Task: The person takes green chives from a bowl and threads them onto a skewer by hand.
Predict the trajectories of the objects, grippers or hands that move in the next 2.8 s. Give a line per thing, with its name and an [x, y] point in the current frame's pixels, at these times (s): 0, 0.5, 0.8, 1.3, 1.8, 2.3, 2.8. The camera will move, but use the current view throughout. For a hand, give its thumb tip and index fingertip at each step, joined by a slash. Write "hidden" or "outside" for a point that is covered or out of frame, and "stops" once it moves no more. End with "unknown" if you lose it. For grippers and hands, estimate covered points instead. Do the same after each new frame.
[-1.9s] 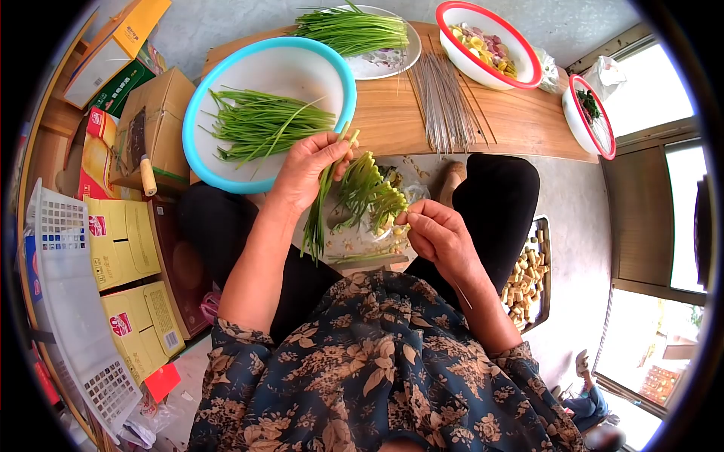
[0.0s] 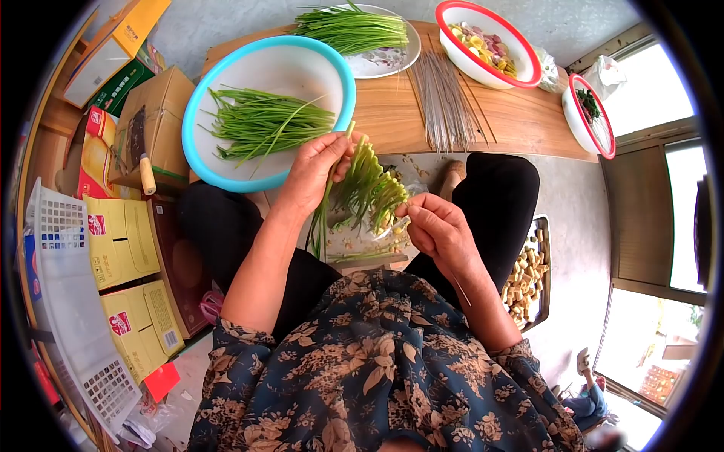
metal skewer with threaded chives: [374, 188] [375, 188] [374, 188] [373, 189] [376, 190] [371, 193] [357, 200]
left hand: [345, 136]/[362, 140] [347, 138]/[365, 141] [348, 139]/[364, 142] [348, 138]/[362, 147] [352, 147]/[367, 153] [372, 168]/[378, 163] [366, 177]/[368, 170]

